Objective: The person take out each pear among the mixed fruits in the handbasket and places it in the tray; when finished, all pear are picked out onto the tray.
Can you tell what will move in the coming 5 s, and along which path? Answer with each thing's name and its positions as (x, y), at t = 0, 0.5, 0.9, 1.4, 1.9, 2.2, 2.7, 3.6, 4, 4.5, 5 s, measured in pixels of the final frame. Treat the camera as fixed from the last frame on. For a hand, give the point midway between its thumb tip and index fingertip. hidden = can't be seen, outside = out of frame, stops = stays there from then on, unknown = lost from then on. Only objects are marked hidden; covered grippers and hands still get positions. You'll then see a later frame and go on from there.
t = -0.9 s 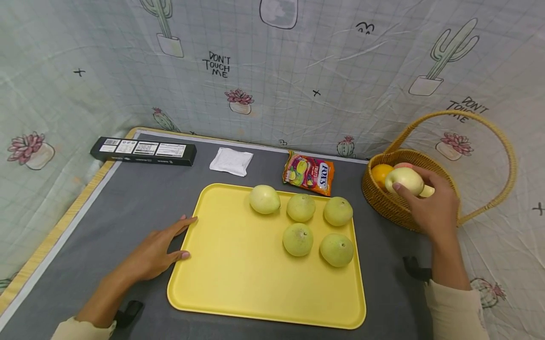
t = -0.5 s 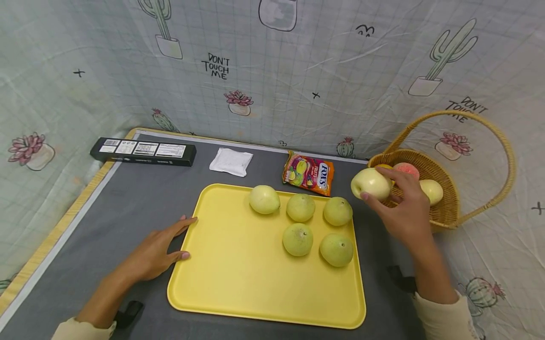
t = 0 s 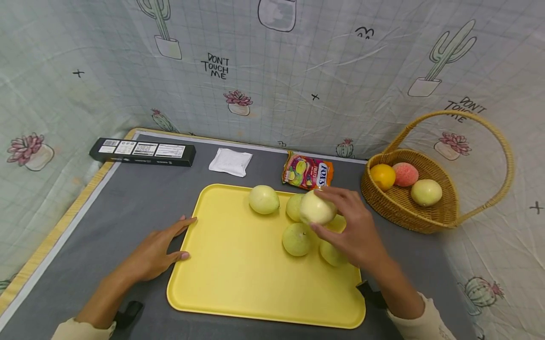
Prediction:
pale yellow-green pear with stem: (317, 208) (279, 232) (263, 240) (259, 242) (262, 240) stops
right hand: (312, 210) (271, 235) (254, 241) (250, 244) (260, 238) (291, 216) (358, 187) (423, 175) (423, 177) (421, 185) (425, 177)

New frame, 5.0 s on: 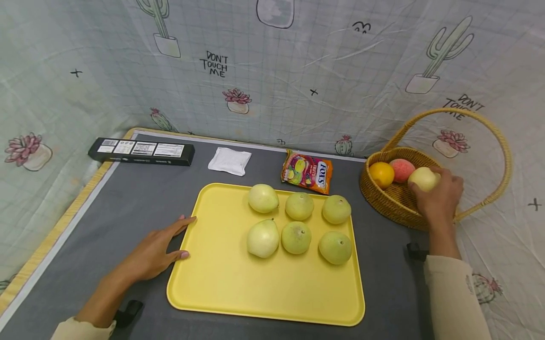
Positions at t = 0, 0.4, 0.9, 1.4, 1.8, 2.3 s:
round pale yellow pear: (423, 181) (412, 174) (378, 167) (333, 179) (290, 198) (250, 214)
right hand: (423, 175) (412, 169) (377, 166) (327, 183) (280, 201) (242, 217)

